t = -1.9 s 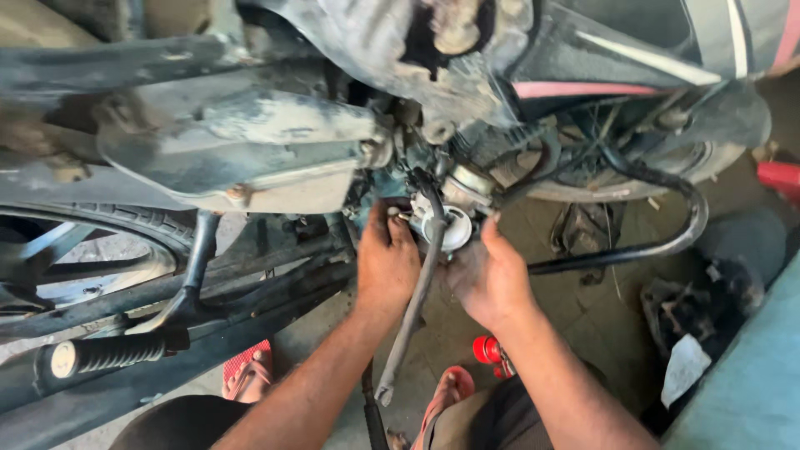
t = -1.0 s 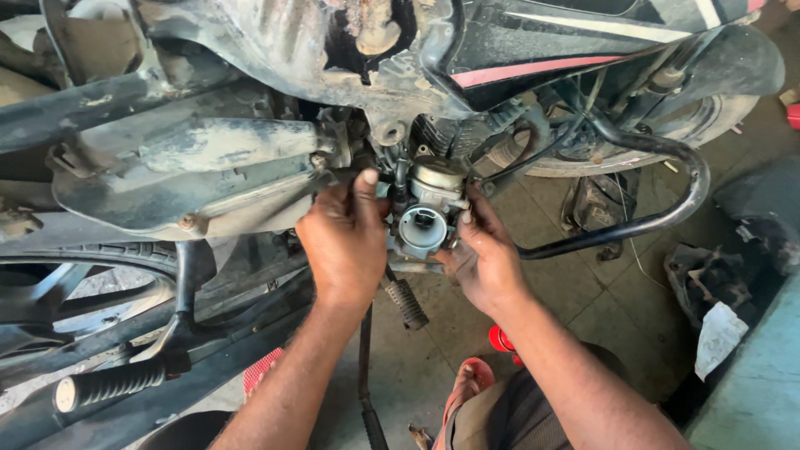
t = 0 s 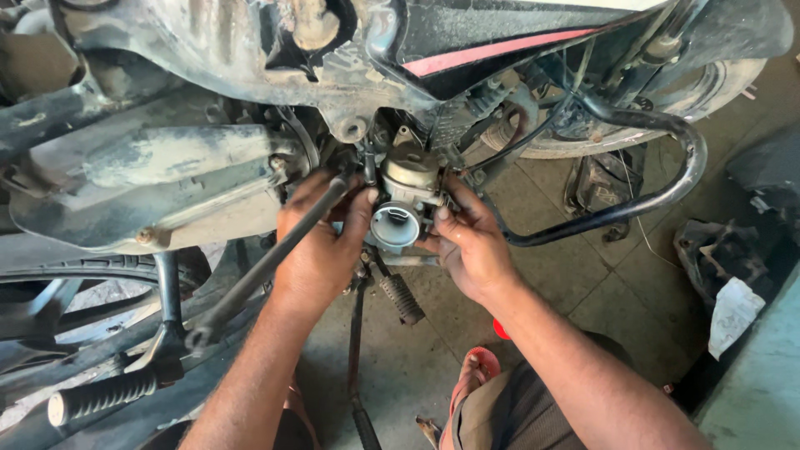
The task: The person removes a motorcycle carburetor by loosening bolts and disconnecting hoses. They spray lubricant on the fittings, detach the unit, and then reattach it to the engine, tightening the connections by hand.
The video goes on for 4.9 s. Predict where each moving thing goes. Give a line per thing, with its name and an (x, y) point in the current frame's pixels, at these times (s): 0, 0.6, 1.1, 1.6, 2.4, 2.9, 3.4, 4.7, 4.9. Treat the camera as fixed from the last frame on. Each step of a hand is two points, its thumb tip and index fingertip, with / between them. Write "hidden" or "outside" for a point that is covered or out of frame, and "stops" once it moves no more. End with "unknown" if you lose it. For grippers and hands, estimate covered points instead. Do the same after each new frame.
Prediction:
silver metal carburetor: (402, 206) (367, 199) (351, 199) (358, 204) (387, 214) (405, 210) (409, 207) (413, 209) (416, 209)
black cable with metal elbow: hidden hidden (451, 138) (443, 136) hidden hidden hidden (403, 162) hidden
left hand: (369, 197)/(360, 183) (383, 213)/(348, 181) (359, 213)/(320, 178) (369, 221)/(322, 182) (407, 235)/(359, 174) (423, 242)/(385, 172) (429, 237)/(386, 164) (430, 238)/(394, 169) (433, 240)/(400, 174)
right hand: (439, 210)/(436, 170) (430, 224)/(428, 171) (441, 161)/(444, 164) (438, 172)/(449, 160) (410, 175)/(361, 148) (423, 179)/(408, 163) (419, 187)/(408, 162) (425, 190)/(421, 156) (428, 190)/(417, 154)

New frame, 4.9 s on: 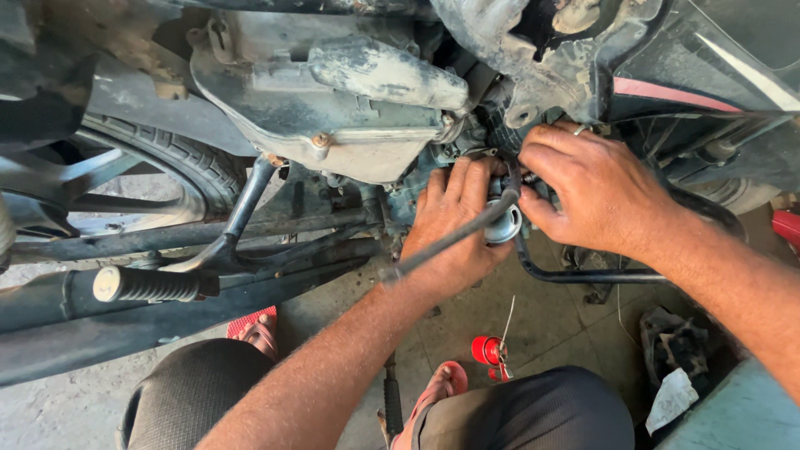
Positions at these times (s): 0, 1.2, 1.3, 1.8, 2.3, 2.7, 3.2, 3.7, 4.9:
silver metal carburetor: (502, 210) (492, 206) (489, 204) (490, 206) (496, 206) (501, 208) (490, 209) (489, 205) (480, 203)
black cable with metal elbow: hidden hidden hidden hidden hidden (523, 177) (520, 172) (522, 169) (509, 169)
left hand: (502, 243)/(505, 173) (492, 242)/(488, 166) (490, 243)/(488, 165) (497, 191)/(494, 168) (524, 242)/(493, 160) (513, 246)/(493, 163) (511, 244)/(491, 168) (516, 247)/(480, 163) (505, 240)/(476, 158)
right hand: (524, 197)/(528, 161) (520, 188)/(524, 167) (532, 184)/(524, 161) (530, 181)/(524, 161) (533, 178)/(527, 163) (521, 192)/(523, 163) (513, 188)/(520, 159) (512, 186)/(515, 158) (500, 185)/(502, 154)

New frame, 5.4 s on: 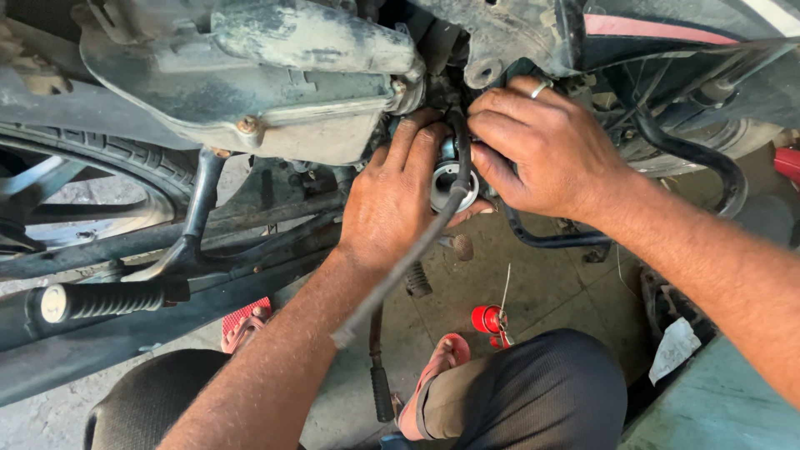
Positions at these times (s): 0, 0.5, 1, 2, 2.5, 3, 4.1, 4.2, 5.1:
silver metal carburetor: (454, 175) (452, 175) (455, 178) (468, 196) (472, 181) (474, 180) (476, 171) stops
long grey rubber hose: (422, 243) (422, 243) (422, 243) (428, 21) (419, 6) stops
left hand: (485, 209)/(437, 121) (484, 212)/(438, 122) (487, 208)/(440, 125) (484, 214)/(454, 132) (477, 215)/(451, 131) (475, 215)/(451, 129) stops
right hand: (477, 151)/(477, 127) (482, 151)/(476, 127) (487, 150)/(478, 130) (452, 92)/(463, 99) (486, 160)/(482, 129) (487, 153)/(483, 132) (480, 144)/(476, 119) (482, 146)/(478, 117) (477, 143)/(476, 124)

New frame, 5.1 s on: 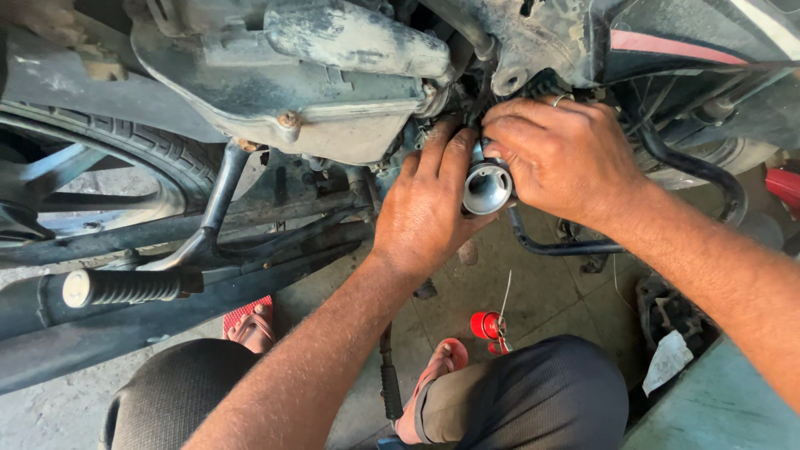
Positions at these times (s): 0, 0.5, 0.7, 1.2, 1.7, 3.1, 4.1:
right hand: (494, 149)/(494, 130) (499, 150)/(496, 125) (499, 148)/(499, 126) (507, 156)/(503, 131) (510, 154)/(506, 128) (513, 153)/(509, 131) (504, 151)/(496, 122)

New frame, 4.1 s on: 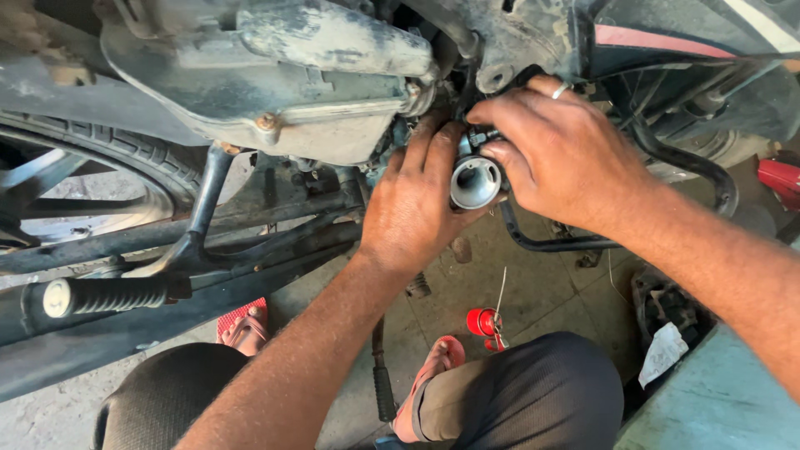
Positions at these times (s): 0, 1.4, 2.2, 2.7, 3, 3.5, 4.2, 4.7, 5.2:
silver metal carburetor: (476, 172) (478, 178) (481, 173) (472, 175) (473, 175) (473, 178) (476, 170) (498, 169) (472, 170)
black cable with metal elbow: (485, 136) hidden (484, 139) (476, 140) (481, 139) (489, 137) (500, 110) stops
left hand: (490, 203)/(452, 123) (479, 213)/(458, 127) (487, 207)/(459, 123) (479, 210)/(453, 124) (478, 209)/(453, 123) (476, 213)/(456, 125) (490, 201)/(445, 120) (502, 187)/(475, 134) (455, 129)/(446, 130)
right hand: (493, 149)/(484, 120) (494, 142)/(489, 134) (500, 147)/(492, 126) (491, 144)/(483, 126) (491, 142)/(484, 126) (490, 151)/(489, 132) (513, 157)/(536, 99) (537, 183)/(498, 177) (492, 184)/(494, 148)

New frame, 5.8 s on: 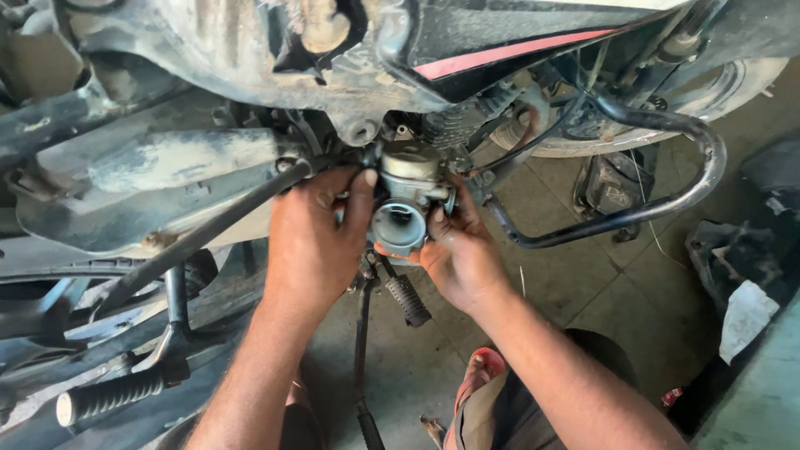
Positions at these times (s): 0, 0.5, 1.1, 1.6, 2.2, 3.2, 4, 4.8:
silver metal carburetor: (406, 205) (360, 199) (347, 194) (407, 212) (407, 203) (408, 207) (414, 214) (417, 212)
left hand: (369, 173)/(364, 181) (386, 210)/(324, 166) (367, 214)/(312, 169) (409, 239)/(359, 183) (395, 252)/(379, 178) (389, 208)/(375, 188) (362, 164)/(384, 175) (378, 145)/(381, 159)
right hand: (433, 210)/(434, 166) (401, 246)/(404, 180) (449, 158)/(447, 150) (461, 171)/(475, 138) (417, 208)/(422, 158) (432, 195)/(437, 153) (439, 198)/(442, 159) (440, 195)/(444, 162)

